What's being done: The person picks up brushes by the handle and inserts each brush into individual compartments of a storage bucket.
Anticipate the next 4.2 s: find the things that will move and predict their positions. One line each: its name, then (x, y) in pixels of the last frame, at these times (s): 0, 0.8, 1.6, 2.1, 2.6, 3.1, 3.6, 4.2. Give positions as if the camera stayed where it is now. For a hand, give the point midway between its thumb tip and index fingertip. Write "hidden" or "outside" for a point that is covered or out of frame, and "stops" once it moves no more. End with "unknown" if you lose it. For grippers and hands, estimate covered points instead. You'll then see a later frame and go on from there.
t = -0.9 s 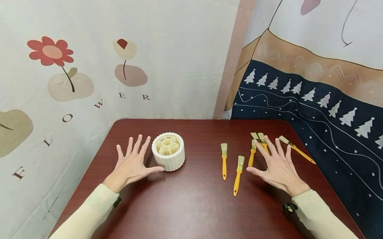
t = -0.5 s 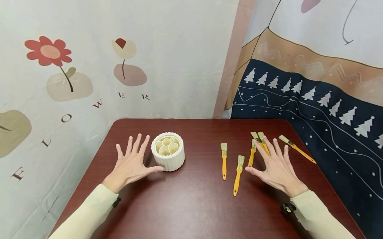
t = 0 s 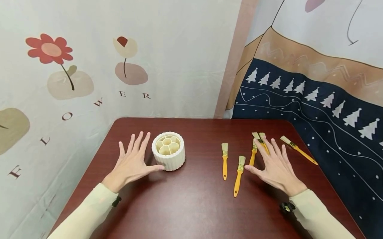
white ribbed storage bucket: (169, 151) (169, 151) (172, 152) (178, 153) (184, 155) (190, 155) (194, 156) (197, 157)
right hand: (246, 153) (239, 155) (230, 155) (225, 156) (223, 156) (221, 157) stops

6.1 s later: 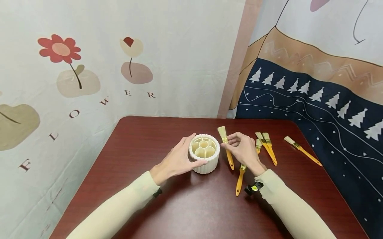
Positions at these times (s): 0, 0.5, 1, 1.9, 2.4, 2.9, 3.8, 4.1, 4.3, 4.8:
yellow-handled paintbrush: (227, 147) (228, 146) (227, 145) (222, 140) (218, 140) (216, 140) (209, 150) (210, 152) stops
right hand: (220, 143) (221, 141) (221, 140) (216, 137) (212, 136) (210, 137) (204, 148) (204, 152) (204, 155) (205, 157)

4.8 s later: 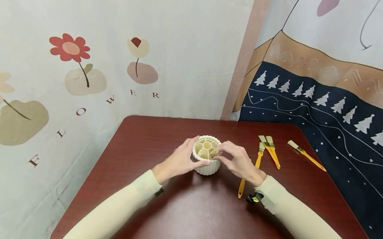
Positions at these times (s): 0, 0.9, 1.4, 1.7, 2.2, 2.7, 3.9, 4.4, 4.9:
yellow-handled paintbrush: (243, 181) (243, 181) (243, 181) (243, 181) (243, 181) (247, 178) (242, 168) stops
right hand: (208, 158) (210, 159) (214, 160) (220, 161) (231, 164) (238, 171) (232, 163) (230, 159) (230, 159)

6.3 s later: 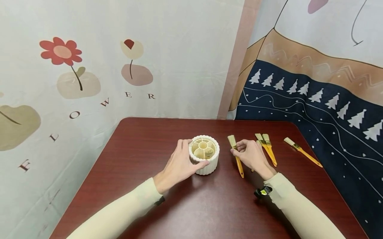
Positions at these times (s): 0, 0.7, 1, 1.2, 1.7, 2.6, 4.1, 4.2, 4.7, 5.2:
yellow-handled paintbrush: (237, 156) (237, 152) (237, 152) (237, 151) (234, 148) (231, 146) (222, 142) (221, 142) (215, 149) (212, 154)
right hand: (229, 149) (231, 146) (231, 146) (230, 145) (229, 144) (225, 142) (218, 140) (217, 140) (212, 149) (208, 158)

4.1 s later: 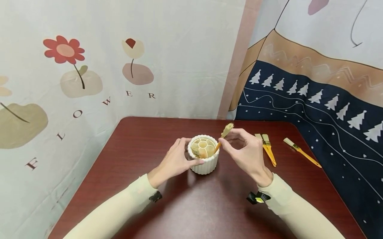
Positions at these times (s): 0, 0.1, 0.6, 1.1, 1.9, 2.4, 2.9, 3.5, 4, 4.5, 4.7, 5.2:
yellow-handled paintbrush: (221, 141) (220, 141) (215, 150) (210, 156) (208, 156) (207, 156) (207, 156) (208, 157) (208, 157) (204, 158) stops
right hand: (217, 138) (217, 139) (211, 148) (208, 157) (207, 157) (206, 157) (207, 158) (209, 157) (211, 156) (218, 154) (221, 153) (226, 152)

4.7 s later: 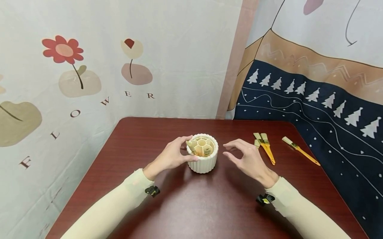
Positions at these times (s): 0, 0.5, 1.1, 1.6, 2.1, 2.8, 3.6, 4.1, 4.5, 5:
yellow-handled paintbrush: (257, 144) (257, 144) (257, 144) (257, 144) (252, 154) (252, 154) (253, 156) (244, 153) (244, 152) (245, 150)
right hand: (220, 151) (225, 151) (236, 149) (245, 149) (248, 154) (246, 156) (244, 157) (244, 157) (243, 156) (237, 152)

